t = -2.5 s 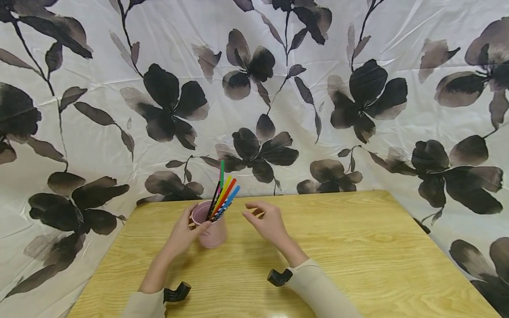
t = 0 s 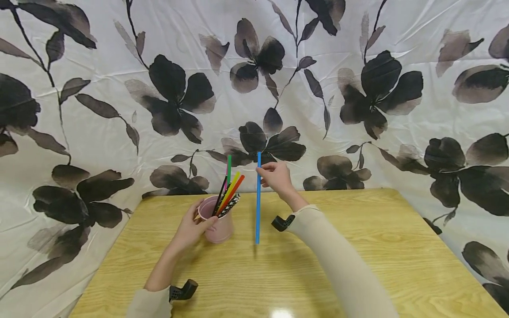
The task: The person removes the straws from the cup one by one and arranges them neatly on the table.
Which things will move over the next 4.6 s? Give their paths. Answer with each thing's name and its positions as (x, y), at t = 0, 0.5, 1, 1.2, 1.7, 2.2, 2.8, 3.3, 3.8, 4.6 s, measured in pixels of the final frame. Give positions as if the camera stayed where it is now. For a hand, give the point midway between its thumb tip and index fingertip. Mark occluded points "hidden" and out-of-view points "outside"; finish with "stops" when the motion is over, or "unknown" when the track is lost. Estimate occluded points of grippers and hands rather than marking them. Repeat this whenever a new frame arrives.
blue straw: (258, 198) (254, 211) (255, 222) (255, 224) (255, 226) stops
right hand: (250, 169) (247, 183) (248, 198) (248, 200) (249, 201) (248, 199) (248, 200) (248, 195) (240, 188) (224, 193)

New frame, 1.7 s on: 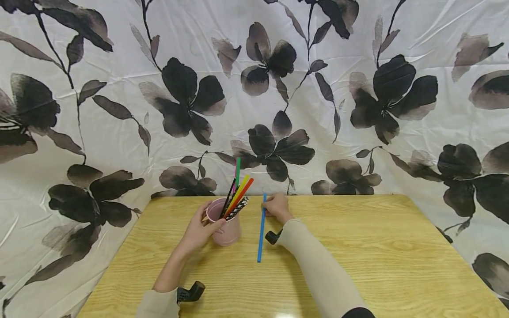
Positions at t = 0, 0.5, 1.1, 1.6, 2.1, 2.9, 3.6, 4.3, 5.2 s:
red straw: (239, 198) (239, 198) (239, 198) (239, 198) (239, 198) (239, 200) (264, 181) (278, 191) (281, 219)
right hand: (257, 203) (256, 201) (255, 202) (256, 198) (248, 190) (234, 195) (266, 156) (272, 154) (271, 185)

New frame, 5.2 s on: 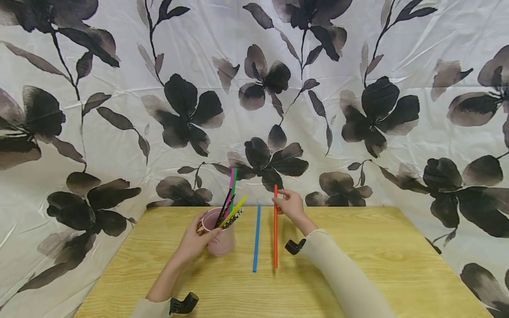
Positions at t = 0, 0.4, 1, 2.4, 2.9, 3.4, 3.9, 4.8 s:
red straw: (276, 227) (275, 232) (272, 240) (274, 240) (272, 240) (278, 238) stops
right hand: (267, 194) (265, 201) (263, 210) (262, 213) (262, 212) (262, 208) (250, 202) (229, 211)

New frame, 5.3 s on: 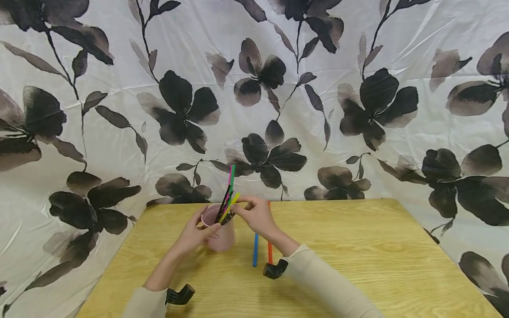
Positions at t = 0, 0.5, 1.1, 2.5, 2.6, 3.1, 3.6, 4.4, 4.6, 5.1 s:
yellow straw: (230, 207) (246, 182) (273, 172) (284, 225) (284, 226) (283, 231) (283, 232) (281, 236) (279, 236) (279, 243)
right hand: (226, 203) (243, 172) (280, 151) (273, 199) (273, 200) (273, 206) stops

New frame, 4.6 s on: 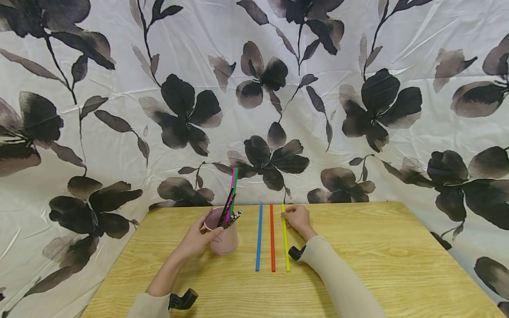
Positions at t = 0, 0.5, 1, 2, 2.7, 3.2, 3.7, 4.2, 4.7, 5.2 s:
green straw: (235, 193) (235, 193) (235, 193) (235, 193) (232, 193) (237, 188) (252, 169) (277, 172) (293, 196) (305, 212)
right hand: (276, 211) (277, 209) (259, 191) (230, 183) (226, 184) (231, 177) (251, 147) (274, 142) (287, 165) (294, 183)

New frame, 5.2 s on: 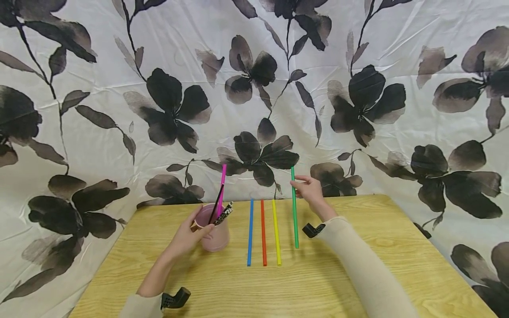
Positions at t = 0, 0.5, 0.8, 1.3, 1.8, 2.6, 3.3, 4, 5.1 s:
green straw: (295, 208) (296, 223) (293, 228) (292, 231) (291, 232) (291, 232) (292, 233) (292, 222) (292, 222)
right hand: (284, 179) (283, 194) (281, 199) (279, 204) (279, 206) (278, 207) (278, 207) (260, 189) (217, 189)

